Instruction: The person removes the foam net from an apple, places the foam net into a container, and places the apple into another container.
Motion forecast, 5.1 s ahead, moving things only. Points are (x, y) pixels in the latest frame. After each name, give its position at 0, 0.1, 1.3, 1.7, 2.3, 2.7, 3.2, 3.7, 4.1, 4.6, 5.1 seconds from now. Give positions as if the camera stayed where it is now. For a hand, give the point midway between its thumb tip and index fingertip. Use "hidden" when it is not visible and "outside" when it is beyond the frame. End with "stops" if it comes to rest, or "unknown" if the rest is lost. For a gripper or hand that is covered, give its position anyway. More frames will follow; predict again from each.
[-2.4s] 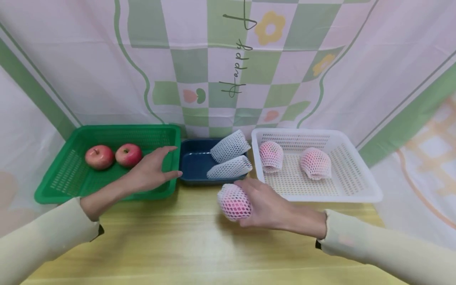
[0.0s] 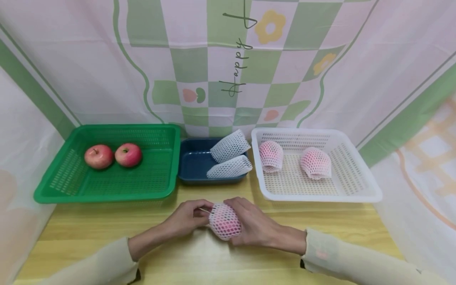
red apple: (226, 222) (226, 222) (222, 220) (222, 220) (219, 219) (216, 217) (213, 217) (209, 216) (207, 212) (197, 206) (187, 191)
white foam net: (224, 221) (225, 221) (222, 220) (222, 221) (224, 220) (226, 219) (228, 219) (230, 201) (228, 178) (220, 158) (212, 148)
left hand: (224, 214) (225, 215) (228, 217) (228, 217) (227, 217) (225, 215) (227, 215) (223, 213) (220, 210) (211, 204) (200, 188)
right hand: (237, 220) (237, 220) (232, 219) (232, 219) (234, 217) (236, 215) (240, 213) (246, 194) (246, 172) (236, 150) (228, 142)

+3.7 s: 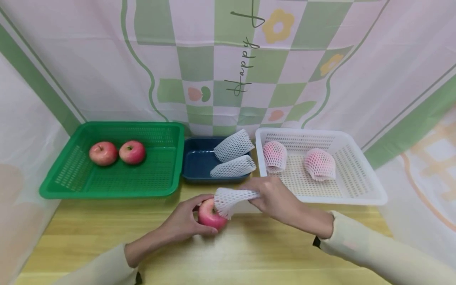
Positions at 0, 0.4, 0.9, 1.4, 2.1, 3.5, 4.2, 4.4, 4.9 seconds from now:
red apple: (212, 215) (211, 211) (201, 205) (190, 190) (171, 163) (149, 144) (157, 141) (158, 142) (159, 146)
white foam net: (234, 201) (232, 177) (224, 157) (216, 147) (213, 154) (217, 149) stops
left hand: (226, 212) (224, 209) (215, 203) (204, 187) (184, 158) (160, 139) (166, 138) (168, 138) (172, 146)
right hand: (250, 194) (250, 172) (241, 150) (232, 142) (227, 145) (276, 129) (295, 148) (293, 155) (287, 156)

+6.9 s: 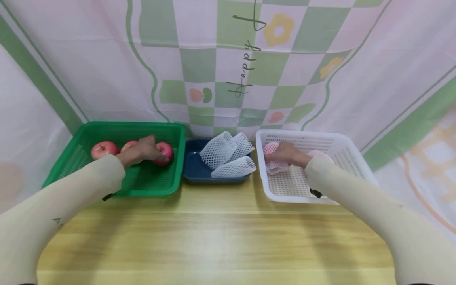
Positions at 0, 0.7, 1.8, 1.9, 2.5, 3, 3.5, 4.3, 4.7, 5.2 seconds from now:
red apple: (275, 155) (279, 146) (253, 173) (250, 180) (240, 203) (233, 212) (229, 219) stops
white foam net: (275, 158) (281, 150) (253, 174) (250, 182) (239, 203) (233, 212) (228, 219) stops
left hand: (172, 151) (171, 144) (182, 141) (185, 143) (194, 153) (203, 163) (213, 174) (221, 210) (225, 215) (232, 217)
right hand: (279, 161) (287, 147) (263, 176) (260, 183) (249, 204) (245, 212) (241, 219) stops

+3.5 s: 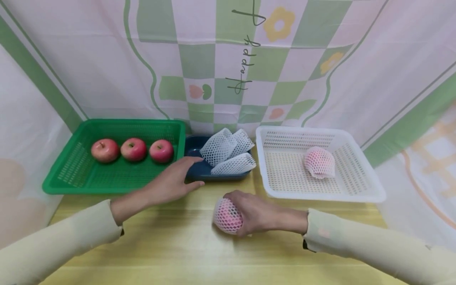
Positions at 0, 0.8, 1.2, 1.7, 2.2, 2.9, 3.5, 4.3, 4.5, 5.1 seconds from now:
red apple: (229, 216) (229, 217) (228, 217) (229, 214) (227, 214) (225, 215) (221, 213) (212, 209) (210, 208) (207, 203)
white foam net: (228, 216) (229, 217) (228, 217) (229, 215) (228, 214) (226, 217) (231, 215) (239, 204) (239, 193) (228, 162)
left hand: (213, 171) (221, 207) (226, 212) (232, 214) (234, 213) (235, 215) (232, 212) (224, 207) (222, 206) (220, 202)
right hand: (241, 216) (242, 217) (241, 218) (239, 216) (238, 215) (237, 215) (240, 210) (252, 196) (252, 186) (246, 162)

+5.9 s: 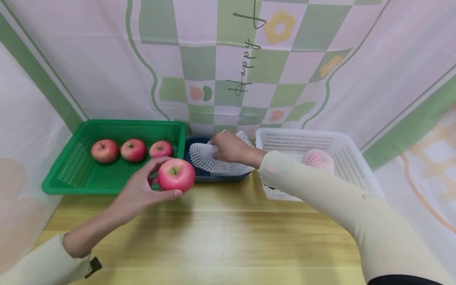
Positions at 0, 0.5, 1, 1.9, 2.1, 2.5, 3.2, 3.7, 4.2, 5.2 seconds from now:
red apple: (176, 177) (155, 161) (136, 155) (113, 153) (107, 153) (95, 153) (91, 160) (96, 164) (99, 169) (99, 171)
white foam net: (209, 158) (203, 161) (197, 160) stops
left hand: (187, 174) (166, 159) (146, 153) (121, 150) (114, 149) (101, 149) (97, 158) (105, 165) (108, 173) (107, 177)
right hand: (223, 152) (217, 152) (227, 142) (293, 136) (310, 138) (337, 145) (342, 155) (337, 158) (327, 164) (320, 167)

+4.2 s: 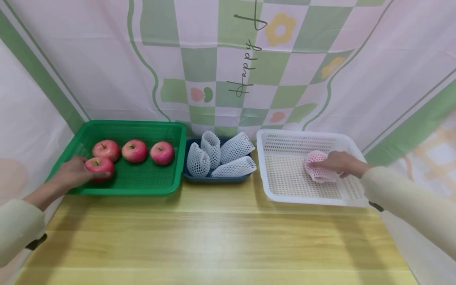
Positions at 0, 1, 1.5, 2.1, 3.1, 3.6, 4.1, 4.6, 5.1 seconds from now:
apple in white foam net: (321, 166) (318, 165) (318, 161) (318, 156) (300, 155) (280, 163) (260, 176) (243, 188) (233, 203)
left hand: (109, 174) (108, 178) (103, 164) (116, 151) (155, 155) (168, 160) (177, 163) (189, 169) (202, 177)
right hand: (328, 166) (321, 169) (325, 166) (325, 158) (309, 156) (287, 166) (269, 179) (254, 190) (245, 203)

